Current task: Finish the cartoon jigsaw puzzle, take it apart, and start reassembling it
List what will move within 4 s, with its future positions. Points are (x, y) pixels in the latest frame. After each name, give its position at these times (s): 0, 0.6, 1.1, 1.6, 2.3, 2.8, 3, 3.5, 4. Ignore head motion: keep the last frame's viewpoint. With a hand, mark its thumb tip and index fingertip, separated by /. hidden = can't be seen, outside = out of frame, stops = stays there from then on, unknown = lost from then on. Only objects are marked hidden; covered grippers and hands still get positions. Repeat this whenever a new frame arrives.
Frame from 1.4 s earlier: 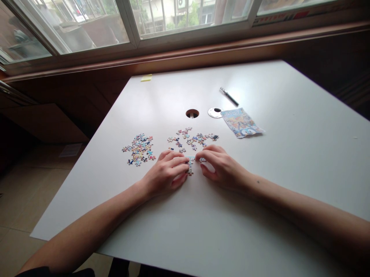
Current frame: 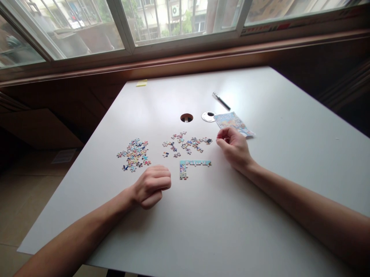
left hand: (164, 192)/(158, 191) (166, 189)/(159, 190) (165, 188)/(158, 189) (166, 189)/(158, 189) (165, 192)/(158, 189) (164, 192)/(159, 189) (166, 191)/(159, 189) (171, 171)/(175, 173) (185, 147)/(181, 148)
right hand: (217, 141)/(218, 138) (218, 141)/(218, 138) (217, 141)/(218, 138) (217, 141)/(218, 138) (217, 141)/(218, 138) (217, 141)/(218, 138) (217, 141)/(218, 138) (200, 154)/(194, 151) (202, 154)/(199, 152)

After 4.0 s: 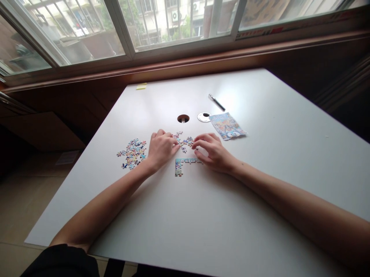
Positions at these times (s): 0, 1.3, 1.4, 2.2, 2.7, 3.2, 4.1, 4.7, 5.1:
multicolored jigsaw edge piece: (180, 144) (178, 178) (178, 178) (178, 179) (178, 177) stops
left hand: (180, 146)/(177, 147) (177, 179)/(174, 177) (177, 178)/(174, 177) (177, 181)/(183, 177) (181, 182)/(184, 161) (178, 185)/(181, 164) (177, 181)/(181, 165) stops
right hand: (197, 151)/(193, 150) (191, 183)/(181, 181) (190, 183)/(182, 182) (190, 175)/(181, 175) (208, 166)/(203, 158) (207, 166)/(202, 161) (210, 163)/(204, 159) (208, 168)/(199, 164) (208, 168)/(199, 164)

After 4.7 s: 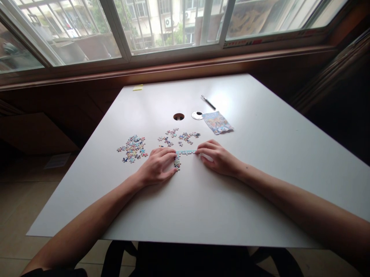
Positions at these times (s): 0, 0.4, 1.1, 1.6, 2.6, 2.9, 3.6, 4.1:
left hand: (175, 169)/(179, 158) (176, 169)/(178, 159) (169, 164)/(172, 164) (162, 174)/(162, 170) stops
right hand: (202, 158)/(194, 155) (202, 158)/(194, 155) (205, 155)/(202, 154) (206, 155)/(208, 155) stops

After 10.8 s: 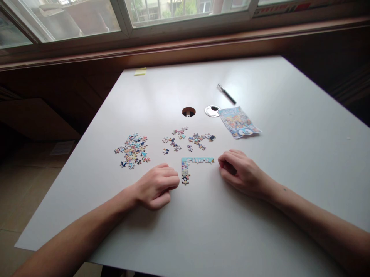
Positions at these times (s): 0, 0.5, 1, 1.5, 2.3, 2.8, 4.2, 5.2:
dark jigsaw piece: (212, 138) (212, 138) (212, 138) (212, 138) (212, 138) (212, 138) (215, 140) (213, 185)
right hand: (224, 168)/(224, 169) (224, 168)/(226, 170) (225, 169)/(227, 169) (223, 168)/(224, 169) (223, 168)/(225, 169) (224, 168)/(225, 169) (215, 142)/(216, 139) (220, 189)/(219, 183)

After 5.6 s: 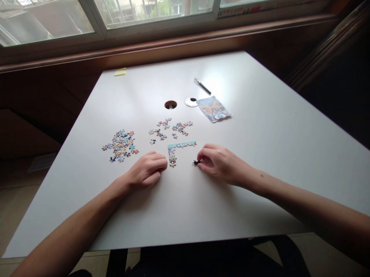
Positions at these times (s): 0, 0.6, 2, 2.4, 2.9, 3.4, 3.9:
dark jigsaw piece: (196, 162) (194, 129) (204, 136) (207, 143) (209, 139) (199, 129) (198, 129)
right hand: (202, 164)/(200, 164) (199, 130)/(196, 127) (205, 139)/(203, 139) (213, 133)/(212, 134) (212, 142)/(208, 139) (207, 133)/(201, 134) (207, 133)/(200, 134)

